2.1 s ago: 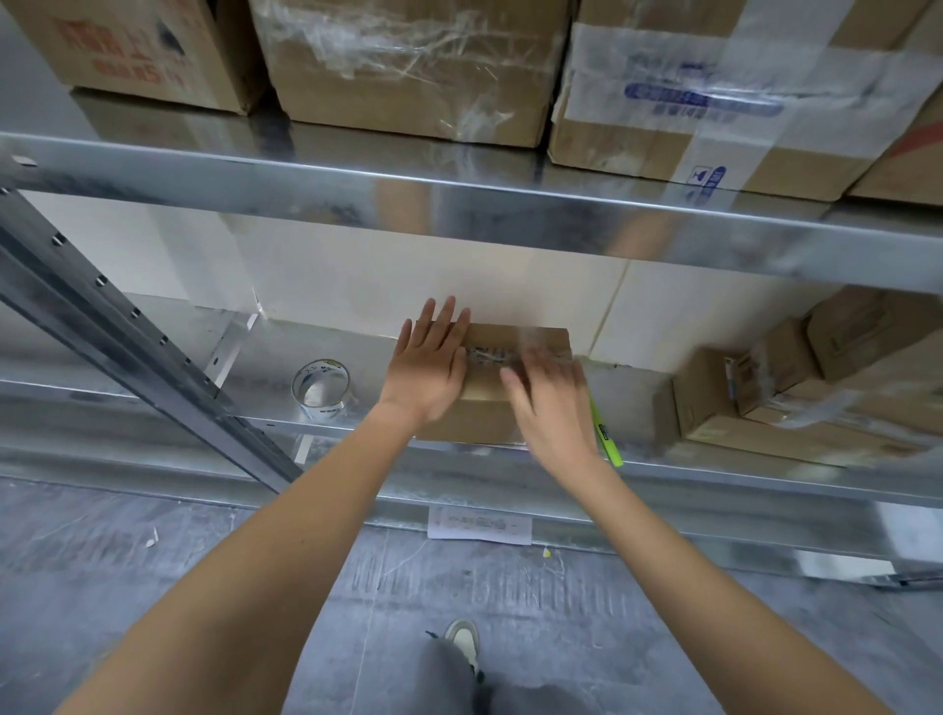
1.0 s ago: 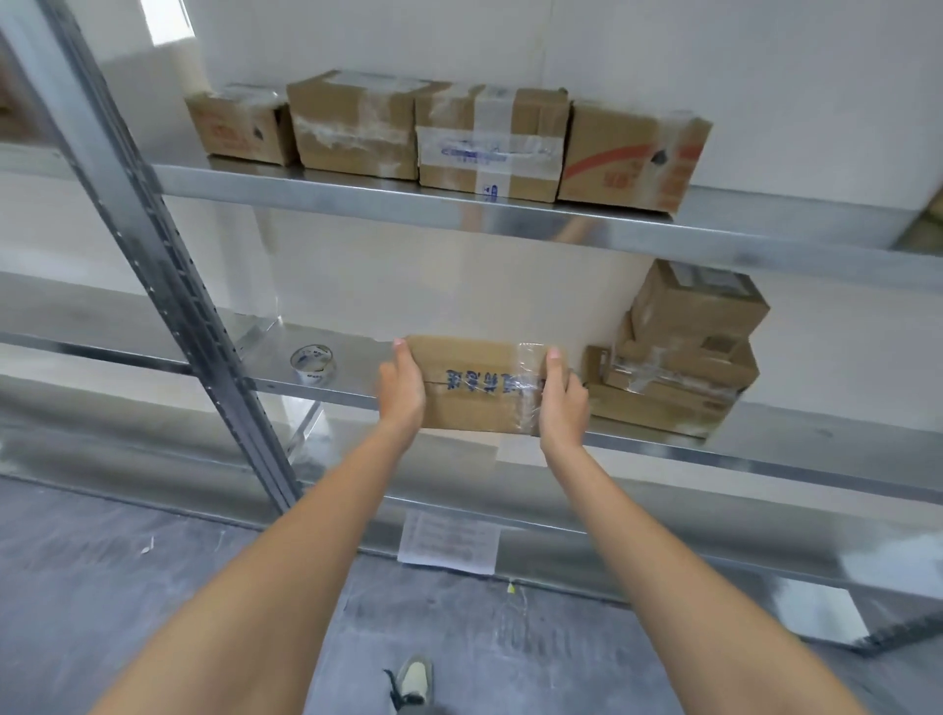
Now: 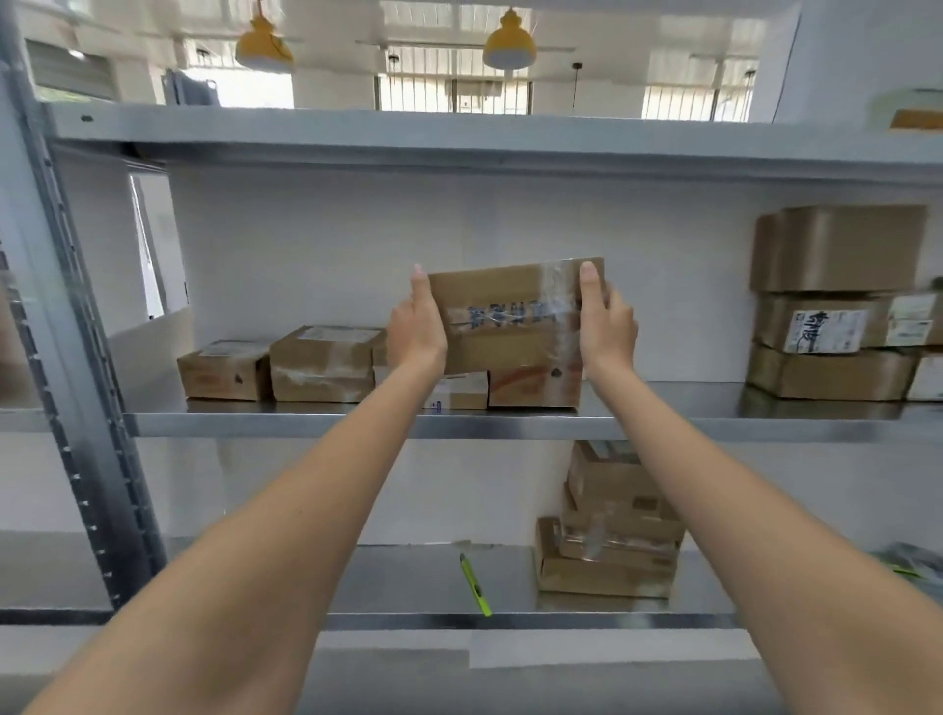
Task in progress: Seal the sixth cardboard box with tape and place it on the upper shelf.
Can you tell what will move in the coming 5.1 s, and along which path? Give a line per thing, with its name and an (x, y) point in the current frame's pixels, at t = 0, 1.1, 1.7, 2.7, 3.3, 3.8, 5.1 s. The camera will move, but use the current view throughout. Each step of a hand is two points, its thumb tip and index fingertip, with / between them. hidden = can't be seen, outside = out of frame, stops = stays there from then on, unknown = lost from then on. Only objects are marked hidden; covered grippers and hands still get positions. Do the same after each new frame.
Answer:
cardboard box with blue writing: (511, 315) (525, 307) (528, 306) (522, 312) (522, 312) (522, 312) hidden
small cardboard box with barcode label and red print: (616, 479) (616, 479) (616, 479) (622, 489) (504, 483) (396, 538) (390, 563)
left hand: (413, 270)/(446, 312) (464, 265)/(461, 280) (471, 273)/(456, 275) (570, 456)/(567, 464) (451, 462)/(464, 469) (356, 511)/(366, 535) (348, 544)/(358, 556)
right hand: (591, 266)/(576, 287) (586, 270)/(578, 283) (592, 269)/(571, 288) (682, 458)/(671, 471) (547, 461)/(542, 478) (432, 511)/(427, 528) (407, 540)/(423, 549)

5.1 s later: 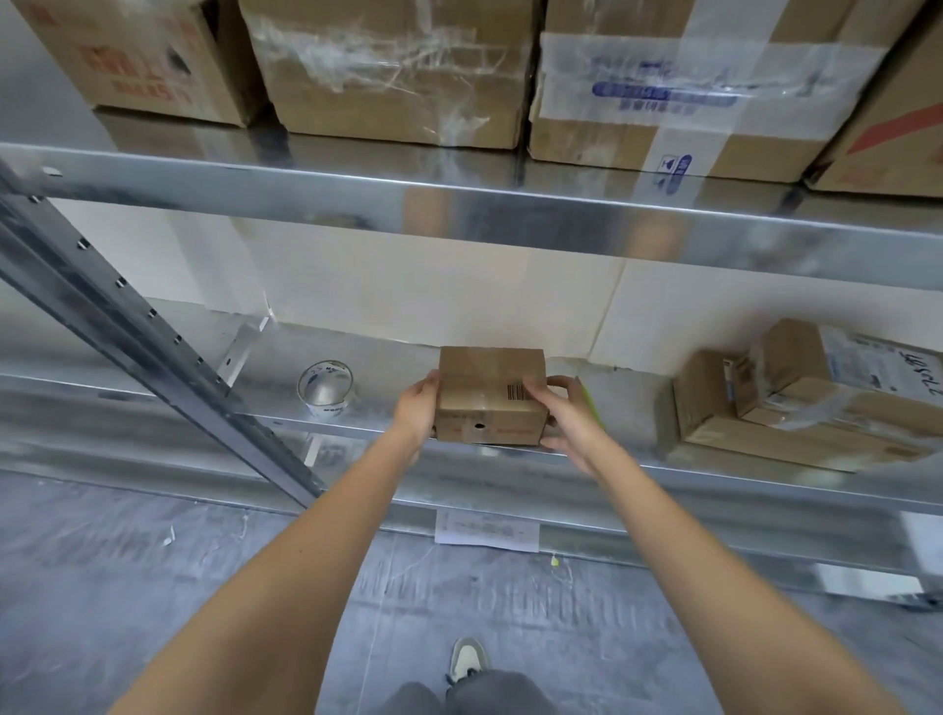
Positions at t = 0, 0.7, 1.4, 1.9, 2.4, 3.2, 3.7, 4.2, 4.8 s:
roll of clear tape: (326, 388) (326, 388) (332, 404) (446, 350) (466, 379) (474, 415) (479, 426) (484, 428) (474, 428)
left hand: (435, 368)/(446, 377) (429, 369)/(439, 381) (346, 415)/(342, 407) (442, 346)/(450, 360) (467, 373)/(475, 392) (476, 403)/(481, 446) (482, 408)/(491, 454) (478, 401)/(485, 431) (475, 421)/(481, 446)
right hand: (523, 379)/(538, 383) (532, 361)/(536, 389) (532, 359)/(562, 360) (450, 334)/(454, 342) (468, 359)/(469, 356) (497, 320)/(501, 316) (500, 307)/(500, 306) (492, 319)/(493, 317) (494, 343)/(501, 340)

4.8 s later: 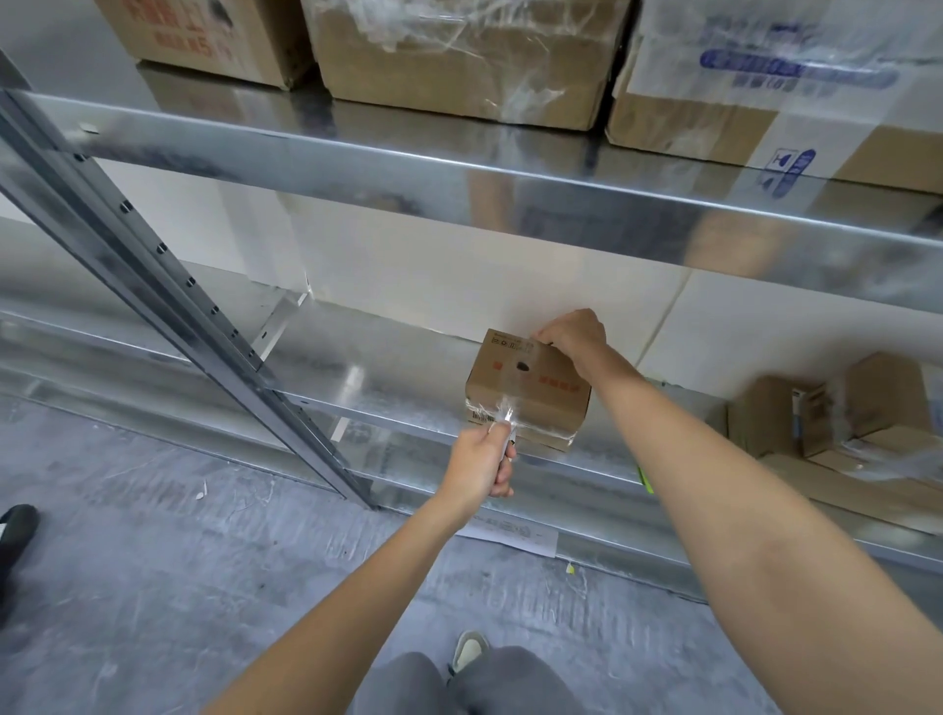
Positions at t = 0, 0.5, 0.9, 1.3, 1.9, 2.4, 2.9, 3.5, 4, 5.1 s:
small cardboard box with barcode label and red print: (529, 388) (530, 394) (527, 393) (516, 391) (524, 391) (521, 395) (525, 404) (524, 412) (521, 399) (519, 398)
roll of clear tape: (504, 435) (491, 445) (492, 449) (490, 450) (485, 454) (480, 450) (510, 361) (527, 360) (476, 376) (467, 391)
left hand: (506, 428)/(509, 456) (492, 425)/(498, 365) (494, 425)/(499, 366) (496, 425)/(499, 365) (493, 426)/(498, 364) (493, 426)/(505, 364) (481, 380)/(495, 350) (493, 375)/(509, 343) (440, 382)/(467, 344) (432, 401)/(454, 361)
right hand: (534, 345)/(543, 343) (547, 357)/(543, 360) (544, 350)/(543, 352) (507, 388)/(535, 332) (508, 417)/(509, 374) (524, 430)/(544, 350) (533, 391)/(535, 392) (503, 396)/(567, 346) (504, 395)/(565, 345) (507, 395)/(554, 351)

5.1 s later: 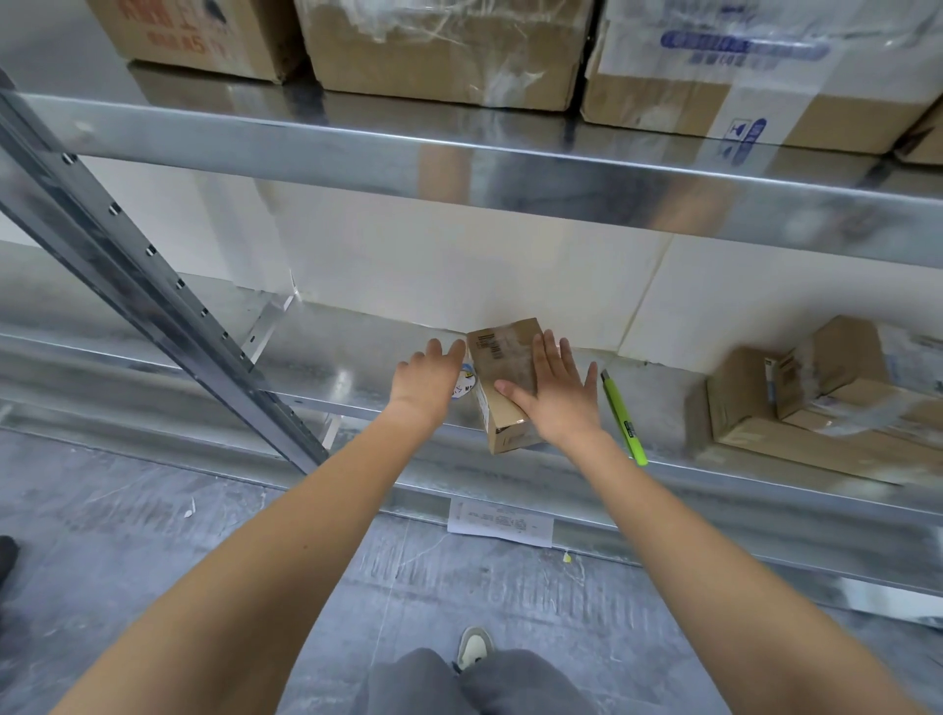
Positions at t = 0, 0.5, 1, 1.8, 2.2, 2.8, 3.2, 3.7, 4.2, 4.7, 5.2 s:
small cardboard box with barcode label and red print: (510, 382) (519, 377) (519, 371) (505, 393) (516, 391) (513, 389) (512, 388) (515, 372) (510, 374) (545, 377) (543, 383)
roll of clear tape: (460, 377) (462, 376) (464, 378) (521, 336) (526, 336) (475, 341) (449, 373) (450, 370) (477, 330) (576, 334) (553, 329)
left hand: (426, 389)/(446, 350) (431, 388)/(451, 344) (429, 392)/(449, 348) (495, 339)/(488, 341) (494, 335)/(493, 341) (434, 356)/(440, 331) (432, 397)/(426, 369) (426, 374)/(427, 361) (482, 342)/(473, 343) (559, 346)/(540, 339) (511, 332)/(515, 323)
right hand: (499, 378)/(540, 335) (477, 402)/(492, 349) (482, 410)/(494, 346) (496, 377)/(513, 350) (507, 381)/(534, 342) (507, 376)/(546, 333) (504, 373)/(538, 329) (477, 389)/(484, 338) (496, 368)/(519, 315) (543, 379)/(556, 350) (533, 367)/(572, 337)

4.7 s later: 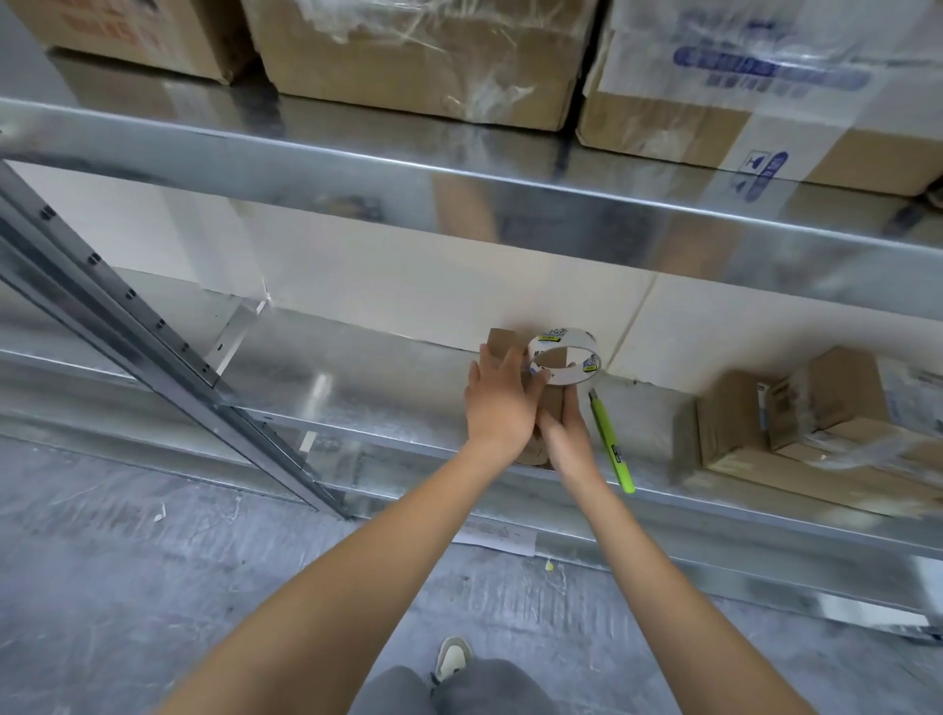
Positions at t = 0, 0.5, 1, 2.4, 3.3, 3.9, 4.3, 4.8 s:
small cardboard box with barcode label and red print: (530, 401) (529, 405) (519, 397) (520, 383) (528, 407) stops
roll of clear tape: (564, 357) (540, 350) (499, 340) (444, 364) (529, 351) (523, 350) (531, 359) (521, 363)
left hand: (546, 369)/(526, 359) (496, 352)/(500, 343) (456, 346)/(473, 322) (471, 380)/(467, 384) (487, 343)/(496, 326) (479, 352)/(511, 312) (535, 360)/(544, 339) (549, 344)/(525, 351)
right hand: (529, 404)/(543, 373) (518, 390)/(560, 357) (501, 394)/(570, 348) (466, 395)/(482, 345) (538, 392)/(572, 349) (514, 396)/(557, 348) stops

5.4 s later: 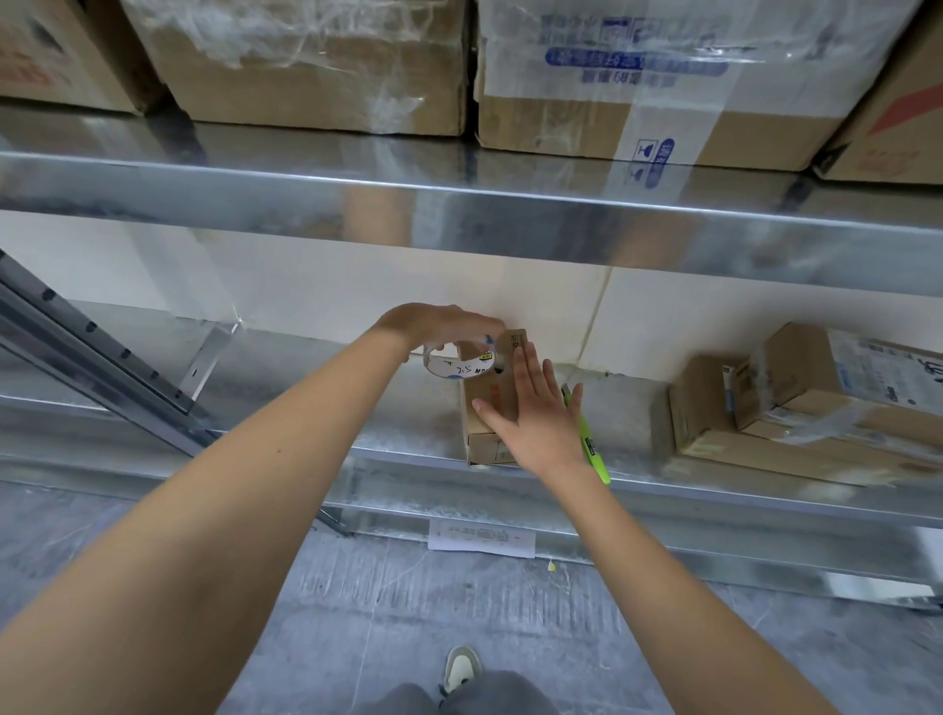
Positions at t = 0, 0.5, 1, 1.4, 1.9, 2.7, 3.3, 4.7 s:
small cardboard box with barcode label and red print: (497, 401) (502, 401) (502, 401) (502, 401) (502, 401) (502, 401) (495, 400) (499, 431)
roll of clear tape: (458, 357) (459, 359) (458, 361) (457, 361) (459, 361) (459, 359) (457, 359) (479, 365)
green utility knife: (592, 447) (577, 416) (589, 377) (527, 375) (524, 378) (573, 409) (590, 440) hidden
right hand: (478, 397)/(522, 347) (580, 435)/(607, 432) (596, 400)/(601, 394) (554, 374)/(545, 393) (545, 380)/(534, 392) (562, 408)/(581, 387) (468, 404)/(507, 347) (479, 317)/(488, 339)

